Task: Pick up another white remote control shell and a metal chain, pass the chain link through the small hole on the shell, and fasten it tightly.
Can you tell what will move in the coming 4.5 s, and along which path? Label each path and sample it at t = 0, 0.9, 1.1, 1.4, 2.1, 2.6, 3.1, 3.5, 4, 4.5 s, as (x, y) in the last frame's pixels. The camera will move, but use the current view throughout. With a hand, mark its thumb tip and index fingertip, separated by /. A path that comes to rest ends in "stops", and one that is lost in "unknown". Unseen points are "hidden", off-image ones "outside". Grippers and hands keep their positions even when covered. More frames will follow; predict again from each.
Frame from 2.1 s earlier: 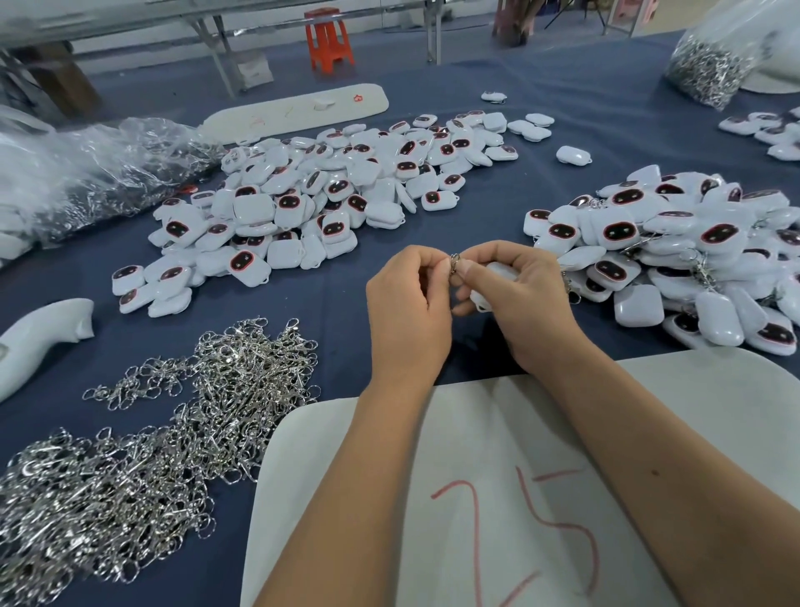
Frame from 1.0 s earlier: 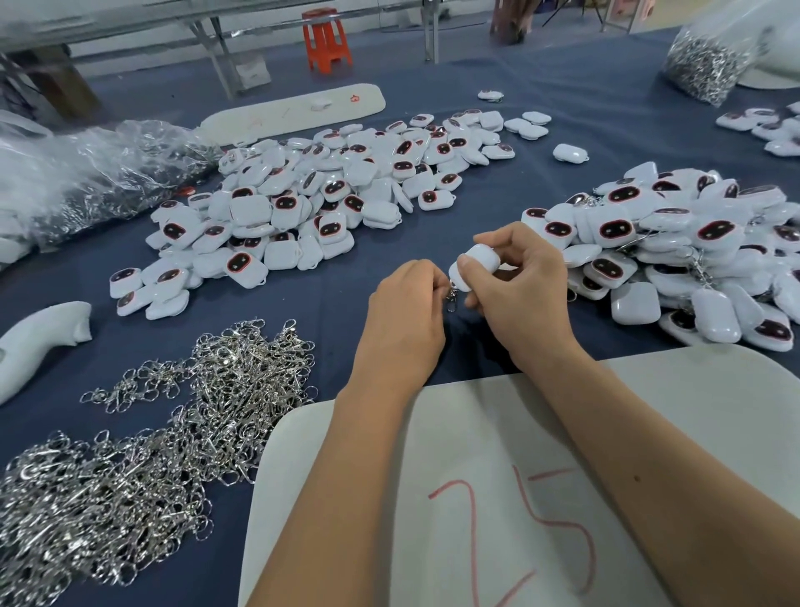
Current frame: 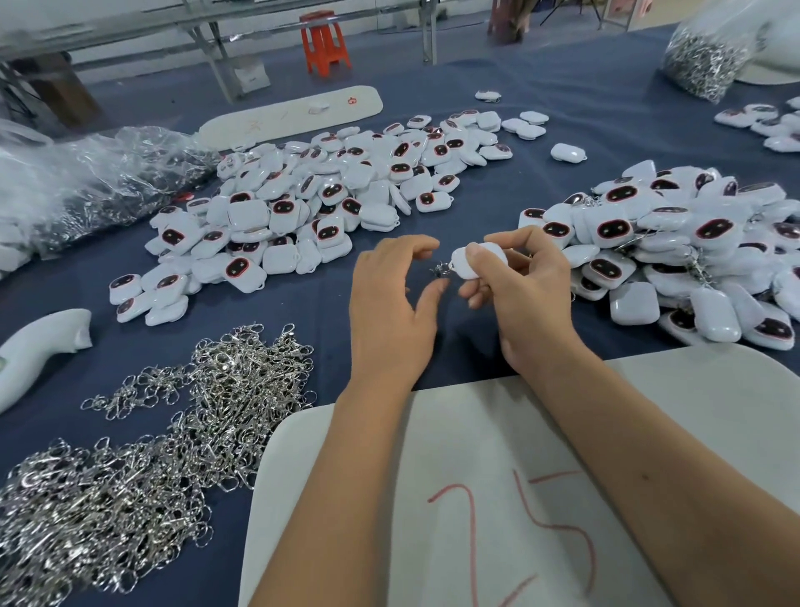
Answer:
white remote control shell: (478, 259) (460, 267) (465, 261) (474, 253) (454, 257) (458, 269) (463, 257) (454, 268) (468, 253) (459, 271)
metal keychain clasp: (441, 269) (443, 286) (443, 289) (447, 272) (431, 276) (433, 277) (434, 277) (438, 282) (442, 288) hidden
left hand: (439, 280)/(438, 248) (428, 287)/(423, 305) (431, 285)/(434, 299) (437, 266)/(430, 261) (420, 267)/(420, 260) (422, 286)/(431, 290) (423, 274)/(435, 278) (420, 288)/(429, 296) (439, 279)/(444, 272) (423, 290)/(428, 294)
right hand: (473, 250)/(489, 247) (451, 266)/(466, 255) (457, 257)/(473, 247) (473, 243)/(483, 240) (459, 251)/(452, 248) (455, 265)/(457, 261) (469, 249)/(460, 244) (453, 263)/(453, 257) (478, 243)/(467, 242) (461, 257)/(473, 261)

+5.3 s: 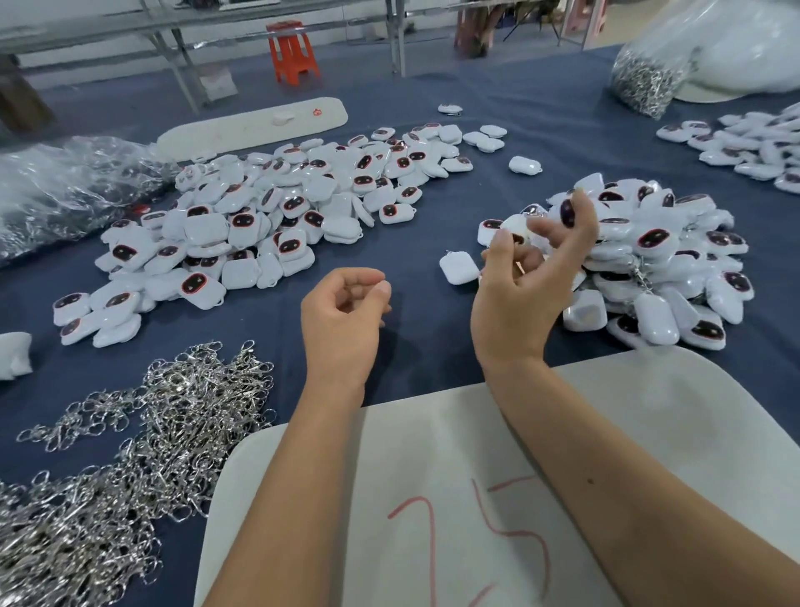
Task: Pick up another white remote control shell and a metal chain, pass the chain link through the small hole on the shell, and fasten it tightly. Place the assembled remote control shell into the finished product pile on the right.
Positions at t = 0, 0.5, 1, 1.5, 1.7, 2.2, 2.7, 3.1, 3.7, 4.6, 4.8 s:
white remote control shell: (201, 289) (201, 289) (201, 289) (214, 304) (250, 308) (391, 295) (424, 296) (432, 293) (426, 298) (433, 293) (440, 288)
metal keychain clasp: hidden hidden hidden hidden hidden (354, 295) (375, 303) (381, 298) (382, 306) (383, 302) (390, 296)
left hand: (380, 287)/(380, 280) (314, 281)/(314, 269) (199, 357)/(202, 342) (202, 349)/(195, 349) (202, 321)/(193, 328) (347, 297)/(346, 299) (365, 301)/(365, 302) (370, 302)/(364, 296) (372, 299)/(375, 304) (373, 297)/(380, 301) (379, 287)/(387, 293)
right hand: (511, 236)/(567, 200) (391, 289)/(384, 262) (229, 316)/(181, 281) (228, 329)/(209, 294) (251, 323)/(243, 305) (359, 302)/(347, 303) (387, 295)/(377, 285) (394, 293)/(396, 302) (390, 297)/(387, 293) (395, 293)/(385, 295) (400, 283)/(394, 289)

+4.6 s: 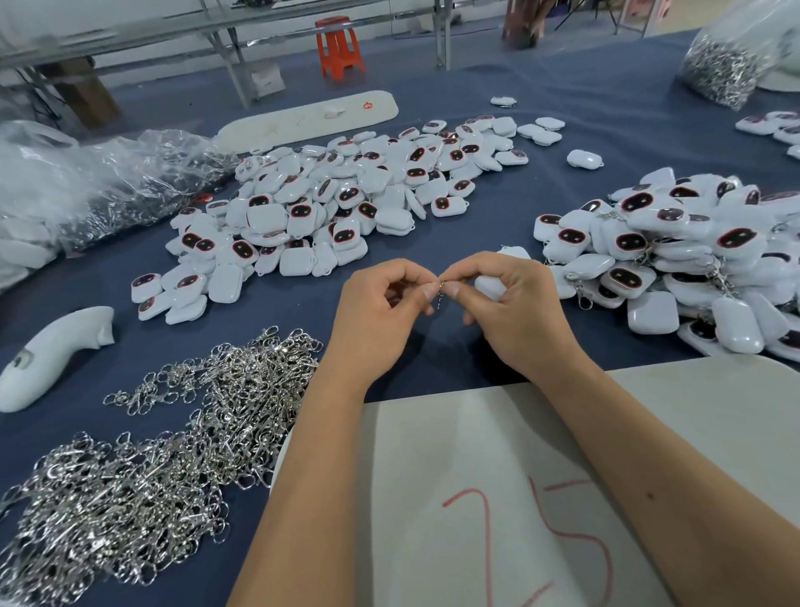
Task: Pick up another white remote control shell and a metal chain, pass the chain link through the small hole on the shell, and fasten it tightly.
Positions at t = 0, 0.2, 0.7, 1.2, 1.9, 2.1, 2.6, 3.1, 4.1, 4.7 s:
white remote control shell: (490, 287) (498, 282) (502, 287) (501, 268) (495, 272) (495, 274) (493, 274) (504, 267) (471, 274) (479, 261)
metal keychain clasp: (439, 294) (446, 289) (455, 279) (442, 296) (461, 306) (468, 306) (471, 308) (476, 281) hidden (456, 281)
left hand: (428, 289)/(436, 293) (435, 279)/(444, 285) (446, 263)/(452, 269) (425, 285)/(434, 291) (443, 295)/(450, 303) (448, 297)/(459, 305) (448, 295)/(459, 304) (467, 285)/(468, 288) (436, 295)/(442, 311) (448, 273)/(444, 263)
right hand: (450, 285)/(442, 287) (456, 275)/(450, 281) (464, 263)/(463, 264) (487, 256)/(487, 244) (488, 252)/(497, 252) (488, 254)/(509, 262) (485, 258)/(505, 264) (502, 249)/(522, 257) (456, 271)/(485, 264) (481, 263)/(472, 246)

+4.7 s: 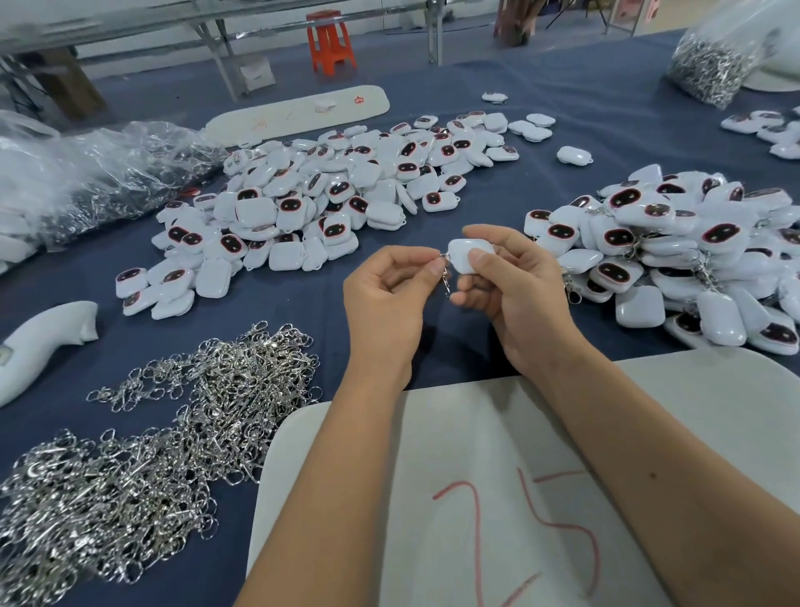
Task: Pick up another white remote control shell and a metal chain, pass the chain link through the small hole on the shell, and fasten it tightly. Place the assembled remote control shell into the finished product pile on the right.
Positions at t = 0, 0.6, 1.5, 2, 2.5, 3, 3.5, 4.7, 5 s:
white remote control shell: (470, 255) (466, 260) (462, 254) (465, 261) (464, 250) (458, 264) (512, 230) (522, 231) (522, 231)
metal keychain clasp: (446, 275) (436, 279) (436, 272) (437, 270) (443, 276) (468, 264) (492, 252) hidden hidden
white remote control shell: (286, 255) (286, 255) (286, 255) (286, 255) (286, 255) (286, 255) (286, 255) (286, 255) (270, 287)
left hand: (439, 268)/(434, 257) (419, 281)/(437, 278) (426, 264)/(425, 260) (418, 275)/(431, 276) (432, 266)/(440, 262) (411, 284)/(424, 285) (413, 274)/(413, 264) (197, 324)/(210, 314) (269, 330)/(259, 321)
right hand: (471, 258)/(462, 240) (461, 255)/(461, 250) (459, 257)/(456, 244) (465, 256)/(459, 248) (464, 255)/(455, 234) (458, 264)/(451, 250) (506, 244)/(521, 213) (292, 310)/(252, 265) (278, 296)/(255, 287)

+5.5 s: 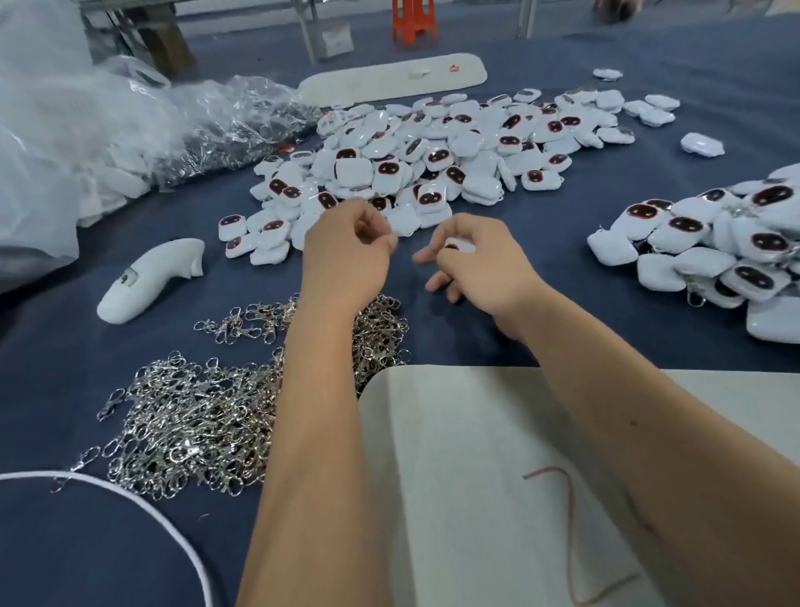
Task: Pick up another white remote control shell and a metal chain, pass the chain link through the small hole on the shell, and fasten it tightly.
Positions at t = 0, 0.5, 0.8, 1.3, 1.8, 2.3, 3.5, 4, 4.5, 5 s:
white remote control shell: (459, 248) (575, 262) (581, 260) (560, 272) (570, 267) (567, 263) (553, 277) (567, 271) (565, 272) (557, 278)
metal keychain clasp: hidden (524, 252) (531, 256) (536, 264) (527, 268) (529, 268) (527, 273) (526, 257) (521, 274) (517, 286)
left hand: (388, 240)/(389, 237) (502, 255)/(533, 247) (505, 260)/(530, 250) (528, 270)/(532, 268) (513, 257)/(518, 261) (515, 261)/(529, 267) (520, 274)/(520, 281) (512, 255)/(522, 256) (507, 257)/(519, 259) (496, 268)/(504, 275)
right hand: (441, 256)/(433, 252) (535, 253)/(531, 255) (543, 254)/(547, 245) (544, 269)/(533, 266) (538, 258)/(534, 263) (542, 261)/(534, 261) (542, 272)/(537, 276) (532, 260)/(528, 263) (529, 262)/(523, 267) (523, 272)/(514, 281)

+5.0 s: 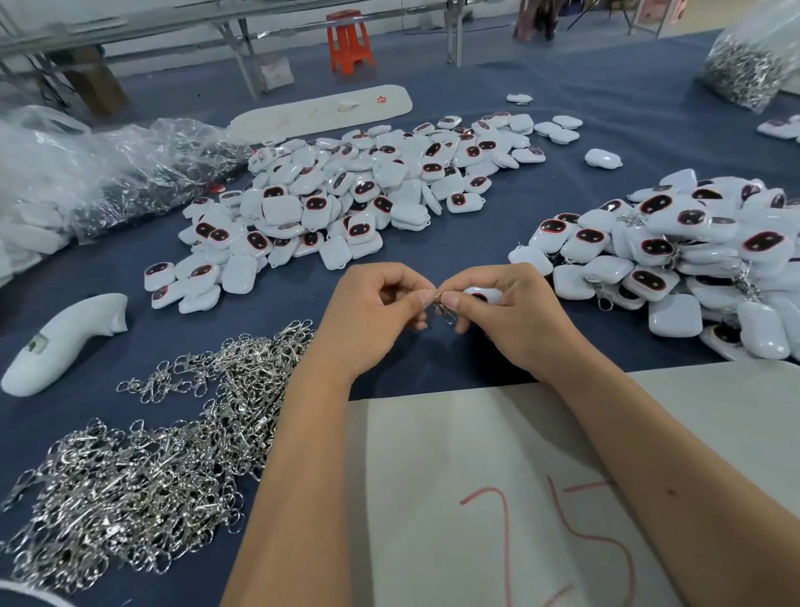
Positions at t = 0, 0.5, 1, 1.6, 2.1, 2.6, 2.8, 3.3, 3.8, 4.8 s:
white remote control shell: (482, 297) (484, 297) (495, 287) (504, 279) (496, 279) (504, 263) (507, 263) (503, 271) (506, 269) (512, 264)
metal keychain clasp: (444, 309) (449, 310) (451, 288) (460, 275) (460, 274) (463, 301) (471, 301) (481, 301) (476, 305) (477, 275)
left hand: (422, 294)/(430, 300) (430, 294)/(436, 302) (442, 284)/(442, 290) (441, 263)/(451, 270) (443, 260)/(452, 268) (445, 284)/(456, 294) (454, 288)/(466, 297) (459, 284)/(469, 291) (458, 292)/(470, 300) (465, 280)/(474, 272)
right hand: (448, 295)/(439, 305) (450, 294)/(441, 305) (456, 283)/(450, 289) (472, 270)/(465, 275) (487, 255)/(488, 253) (498, 246)/(510, 243) (501, 243)/(506, 238) (491, 255)/(504, 253) (495, 250)/(510, 250) (502, 245)/(527, 252)

